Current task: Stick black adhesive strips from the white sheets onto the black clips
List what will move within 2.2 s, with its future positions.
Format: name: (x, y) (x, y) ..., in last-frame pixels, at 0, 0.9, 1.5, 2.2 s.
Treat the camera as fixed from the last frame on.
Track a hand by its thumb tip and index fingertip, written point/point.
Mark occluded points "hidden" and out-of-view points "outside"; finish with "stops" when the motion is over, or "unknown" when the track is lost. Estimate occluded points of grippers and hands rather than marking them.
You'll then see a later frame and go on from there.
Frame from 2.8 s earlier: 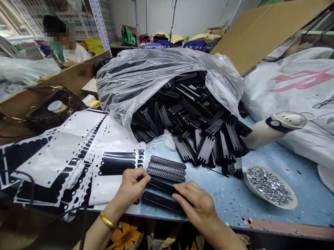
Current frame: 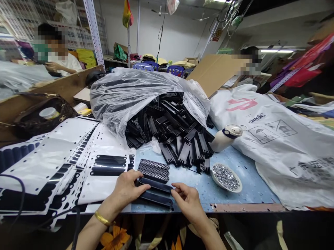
left hand: (147, 184)/(144, 178) (152, 186)/(148, 184) (152, 188)/(151, 178) (153, 187)/(150, 180)
right hand: (172, 188)/(169, 187) (161, 179)/(167, 189) (181, 175)/(179, 185) (175, 180)/(169, 185)

